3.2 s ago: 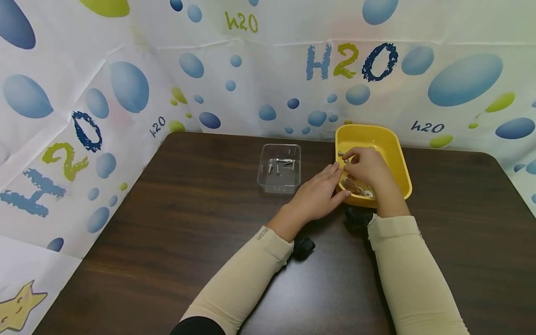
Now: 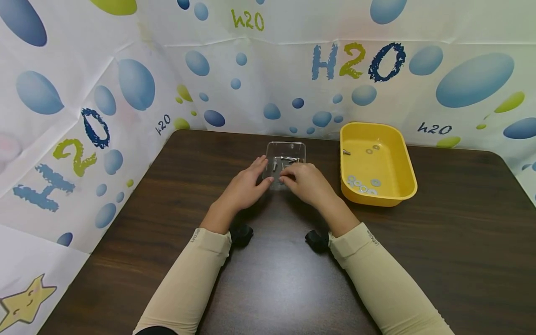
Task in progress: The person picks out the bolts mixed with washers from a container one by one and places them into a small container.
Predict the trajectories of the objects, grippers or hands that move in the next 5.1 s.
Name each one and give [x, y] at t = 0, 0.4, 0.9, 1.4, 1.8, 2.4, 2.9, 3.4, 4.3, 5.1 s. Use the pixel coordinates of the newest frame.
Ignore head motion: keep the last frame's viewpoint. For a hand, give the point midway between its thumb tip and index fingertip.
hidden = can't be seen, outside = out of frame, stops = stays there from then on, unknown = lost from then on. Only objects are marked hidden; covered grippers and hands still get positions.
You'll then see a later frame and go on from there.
silver metal bolt: [347, 153] [347, 153] [347, 153] [347, 153] [347, 153] [347, 153] [347, 153] [348, 157] [350, 164] [350, 155]
right hand: [273, 178] [274, 178] [274, 179] [275, 177] [287, 166] [334, 139] [342, 151] [335, 154] [337, 168] [341, 155]

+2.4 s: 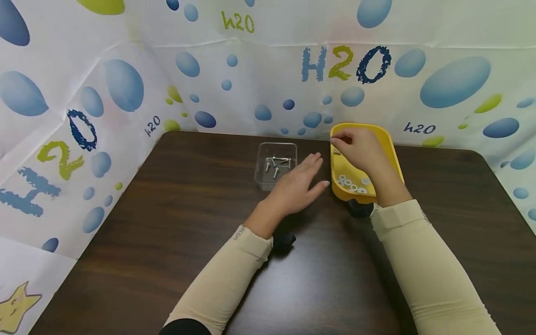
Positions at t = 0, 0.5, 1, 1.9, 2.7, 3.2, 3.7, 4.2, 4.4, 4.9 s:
silver metal bolt: [337, 153] [337, 153] [338, 157] [340, 163] [340, 155] [315, 148] [290, 160] [274, 172] stops
left hand: [317, 170] [337, 177] [336, 176] unknown
right hand: [324, 140] [332, 151] [325, 154] [327, 167] [332, 154] [308, 148] [282, 160] [266, 175] [263, 177] [262, 179]

